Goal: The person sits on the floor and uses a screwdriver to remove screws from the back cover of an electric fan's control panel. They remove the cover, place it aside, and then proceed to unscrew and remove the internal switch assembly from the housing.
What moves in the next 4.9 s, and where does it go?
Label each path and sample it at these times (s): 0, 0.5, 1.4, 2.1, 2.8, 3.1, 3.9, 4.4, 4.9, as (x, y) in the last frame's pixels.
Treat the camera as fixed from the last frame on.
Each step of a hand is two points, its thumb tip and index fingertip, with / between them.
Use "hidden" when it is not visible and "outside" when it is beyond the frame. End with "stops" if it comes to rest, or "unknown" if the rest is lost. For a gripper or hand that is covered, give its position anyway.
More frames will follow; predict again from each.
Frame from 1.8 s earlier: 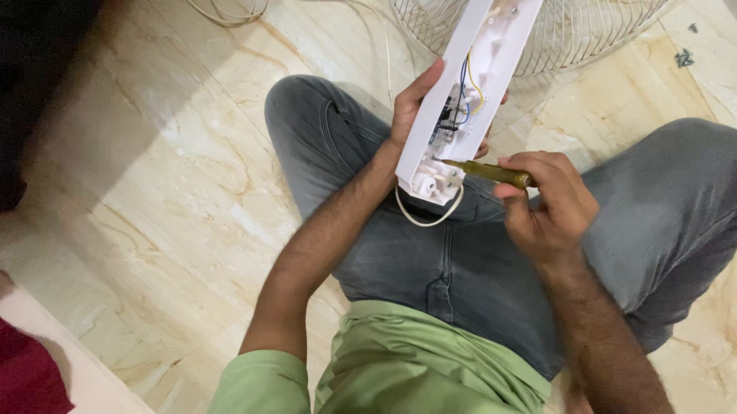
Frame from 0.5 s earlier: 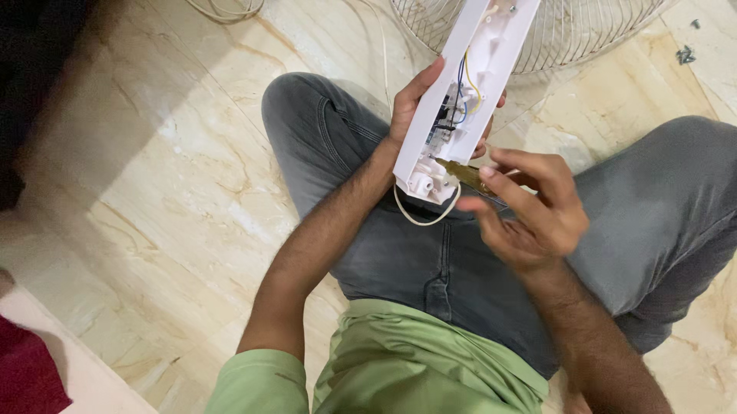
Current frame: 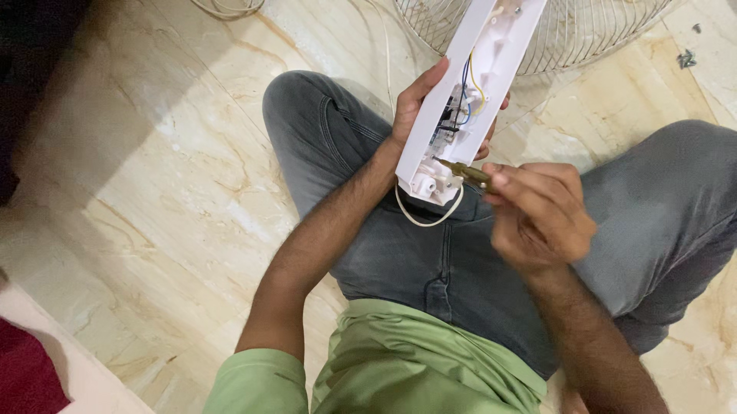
olive-yellow screwdriver: (472, 175) (466, 180) (465, 178) (466, 180) (471, 173) (467, 173) (469, 164) (468, 149) (510, 152)
white electric fan with open stand housing: (477, 74) (479, 65) (479, 58) (479, 56) (480, 56) (478, 56) (482, 52) (485, 55) (479, 48)
left hand: (437, 58)/(505, 87) (439, 53)/(505, 84) (436, 56)/(501, 72) (436, 55)/(500, 76) (437, 58)/(498, 77) (436, 56)/(498, 75) (444, 59)/(494, 69) (448, 58)/(483, 72) (440, 56)/(488, 73)
right hand: (482, 181)/(492, 178) (469, 199)/(486, 195) (470, 196)/(485, 186) (478, 195)/(491, 187) (480, 179)/(499, 174) (473, 181)/(497, 178) (437, 163)/(466, 138) (437, 154)/(468, 122) (471, 160)/(506, 124)

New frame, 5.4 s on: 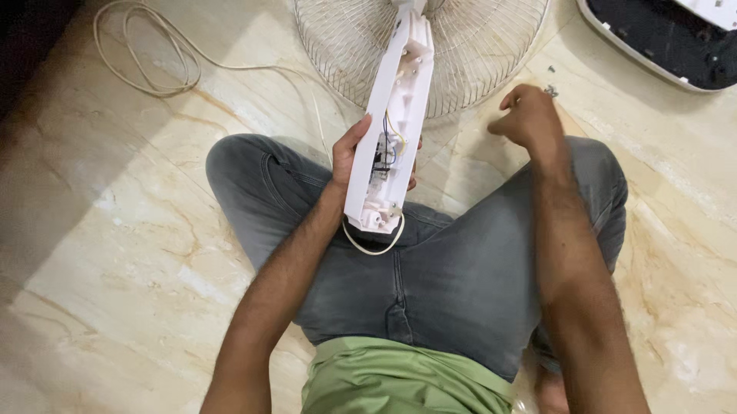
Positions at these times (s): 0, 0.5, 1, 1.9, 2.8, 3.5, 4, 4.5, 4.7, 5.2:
olive-yellow screwdriver: (452, 165) (469, 139) (488, 110) (426, 137) (421, 137) (432, 141) (435, 143) (445, 138) (442, 142) (444, 135)
left hand: (363, 115)/(414, 121) (363, 113)/(416, 120) (364, 115)/(416, 124) (364, 119)/(407, 134) (366, 121)/(408, 136) (361, 121)/(409, 147) (362, 122)/(410, 139) (366, 119)/(410, 140) (363, 119)/(407, 134) (365, 118)/(412, 134)
right hand: (494, 130)/(507, 112) (503, 118)/(507, 109) (526, 93)/(529, 77) (436, 135)/(439, 121) (427, 137)/(440, 137) (436, 147)/(444, 135) (434, 149)/(446, 137) (445, 142)/(451, 130) (440, 149)/(452, 135) (446, 144)/(456, 126)

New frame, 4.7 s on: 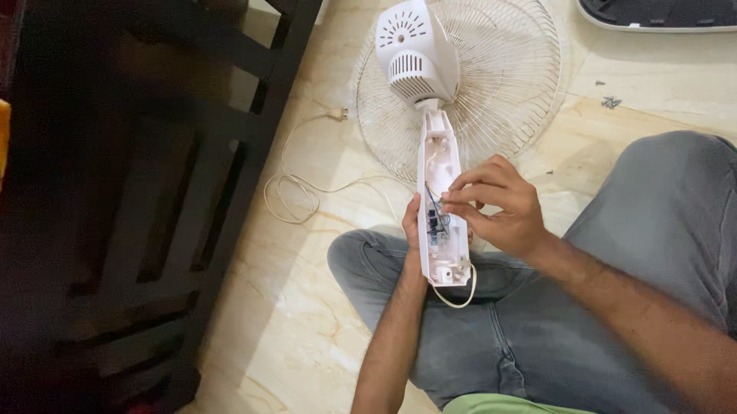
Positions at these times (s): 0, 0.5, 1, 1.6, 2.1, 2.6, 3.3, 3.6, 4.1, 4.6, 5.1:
olive-yellow screwdriver: (446, 200) (446, 193) (448, 195) (449, 192) (462, 188) (470, 188) (453, 192) (453, 193) (457, 193) hidden hidden
left hand: (413, 196)/(456, 193) (412, 195)/(458, 191) (413, 197)/(454, 192) (413, 197)/(456, 193) (413, 197)/(462, 198) (414, 198)/(459, 197) (419, 195)/(456, 188) (421, 193)/(454, 190) (424, 193)/(461, 191) stops
right hand: (449, 205)/(448, 193) (454, 199)/(450, 184) (452, 206)/(453, 189) (457, 197)/(450, 182) (482, 185)/(466, 174) (454, 198)/(447, 174) (444, 204)/(433, 179) (446, 201)/(433, 176) (451, 196)/(437, 172) (448, 197)/(448, 179) (445, 201)/(443, 182)

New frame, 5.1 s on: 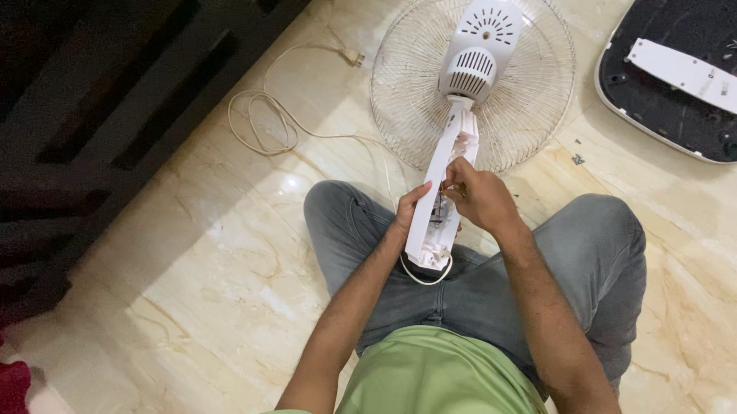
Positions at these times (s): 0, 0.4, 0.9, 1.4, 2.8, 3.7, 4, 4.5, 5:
switch assembly with blue buttons: (440, 212) (440, 212) (440, 212) (440, 212) (440, 212) (440, 212) (440, 212) (453, 211) (457, 212)
left hand: (426, 183)/(456, 190) (425, 182)/(455, 190) (427, 180)/(454, 194) (427, 182)/(455, 194) (437, 198)/(450, 193) (435, 235)/(431, 207) (433, 234)/(430, 206) (432, 235)/(427, 196) (433, 237)/(424, 192)
right hand: (445, 194)/(452, 178) (446, 194)/(452, 182) (447, 189)/(452, 183) (452, 192)/(451, 183) (538, 175)/(539, 169) (472, 199)/(476, 184) (456, 238)/(468, 171) (448, 239)/(466, 166) (458, 239)/(467, 165)

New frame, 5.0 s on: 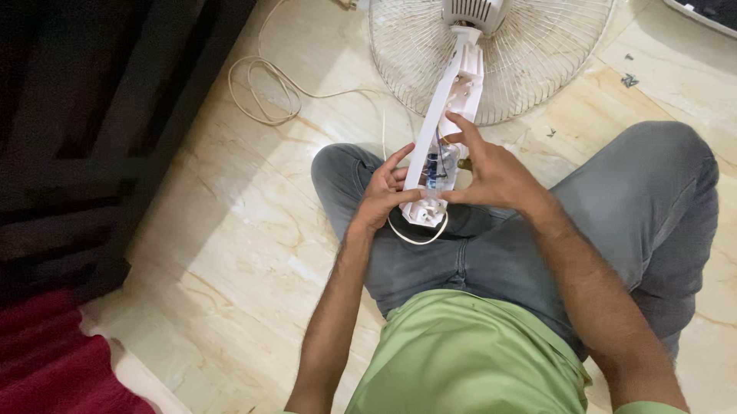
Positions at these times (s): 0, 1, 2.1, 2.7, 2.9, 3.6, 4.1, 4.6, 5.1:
olive-yellow screwdriver: (464, 164) (498, 165) (526, 188) (513, 159) (522, 157) (521, 161) stops
switch assembly with blue buttons: (438, 170) (467, 181) (475, 172) (478, 161) (485, 163) (488, 164) stops
left hand: (421, 197)/(414, 145) (438, 196)/(415, 139) (467, 192)/(458, 175) (472, 182)/(466, 167) (463, 179)/(460, 168) (461, 177)/(458, 123) (453, 168)/(460, 131) (459, 165)/(463, 130) (464, 162)/(463, 156)
right hand: (443, 200)/(451, 111) (479, 181)/(454, 125) (482, 151)/(458, 138) (476, 168)/(481, 150) (486, 162)/(486, 151) (494, 161)/(484, 142) (493, 162)/(484, 146) (492, 166)/(480, 143) (491, 169)/(481, 155)

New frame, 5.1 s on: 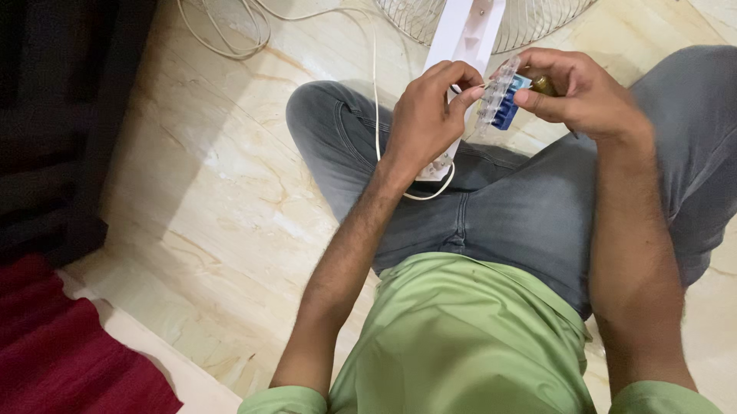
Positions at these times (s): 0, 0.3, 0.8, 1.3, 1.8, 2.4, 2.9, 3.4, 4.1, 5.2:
olive-yellow screwdriver: (548, 92) (552, 87) (543, 81) (542, 80) (546, 79) (543, 80) (537, 84) (535, 84) stops
left hand: (479, 92)/(479, 83) (481, 82)/(477, 80) (480, 82)/(478, 80) (479, 86)/(478, 85) (482, 93)/(483, 74) (477, 89)/(482, 57) (471, 91)/(478, 21) (470, 98)/(464, 20) (468, 92)/(473, 18) (471, 98)/(462, 24)
right hand: (513, 99)/(501, 80) (511, 96)/(508, 75) (503, 84)/(505, 75) (501, 87)/(504, 76) (506, 81)/(505, 74) (503, 83)/(504, 75) (496, 93)/(496, 83) (497, 91)/(495, 82) (491, 88)/(494, 82) (490, 94)/(490, 65)

